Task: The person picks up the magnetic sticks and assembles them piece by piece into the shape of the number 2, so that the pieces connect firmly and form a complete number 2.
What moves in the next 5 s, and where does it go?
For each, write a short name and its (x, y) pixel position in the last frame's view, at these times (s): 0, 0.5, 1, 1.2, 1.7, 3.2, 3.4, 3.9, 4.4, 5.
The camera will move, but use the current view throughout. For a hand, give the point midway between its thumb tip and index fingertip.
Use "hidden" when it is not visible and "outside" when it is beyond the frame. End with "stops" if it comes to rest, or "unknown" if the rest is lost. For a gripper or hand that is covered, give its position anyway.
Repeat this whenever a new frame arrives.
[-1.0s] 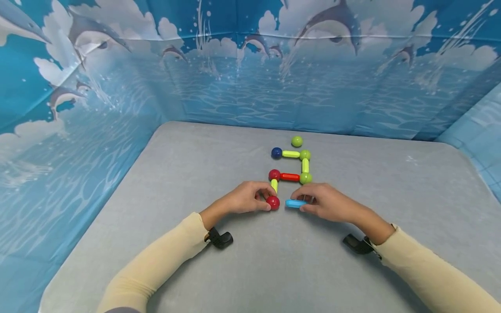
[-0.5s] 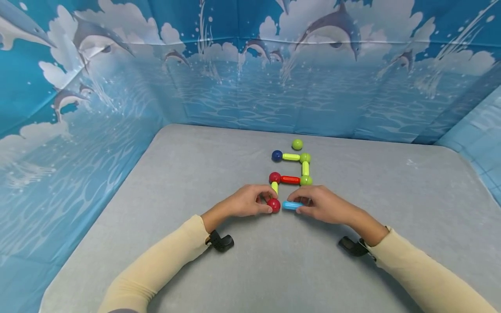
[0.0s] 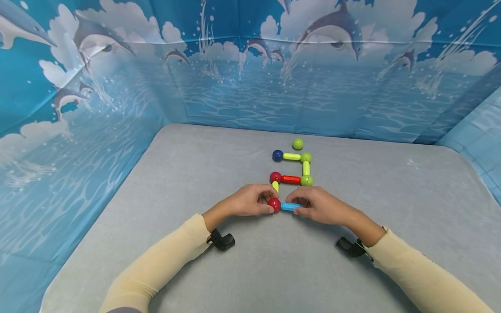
green magnetic ball: (298, 144) (298, 144) (298, 144) (298, 144) (298, 144) (321, 152) (331, 165) (351, 205) (337, 208) (321, 208)
right hand: (297, 208) (305, 194) (316, 159) (317, 150) (311, 141) (326, 150) (335, 165) (352, 204) (342, 208) (329, 208)

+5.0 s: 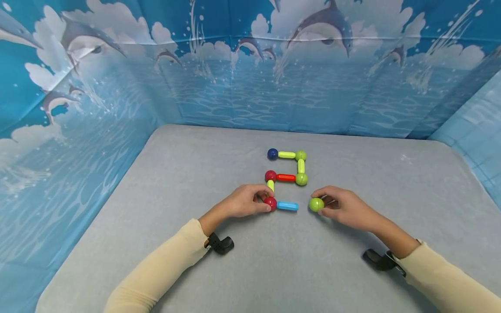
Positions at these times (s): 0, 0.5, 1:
green magnetic ball: (316, 205) (309, 209) (306, 208)
right hand: (324, 205) (316, 209) (313, 208)

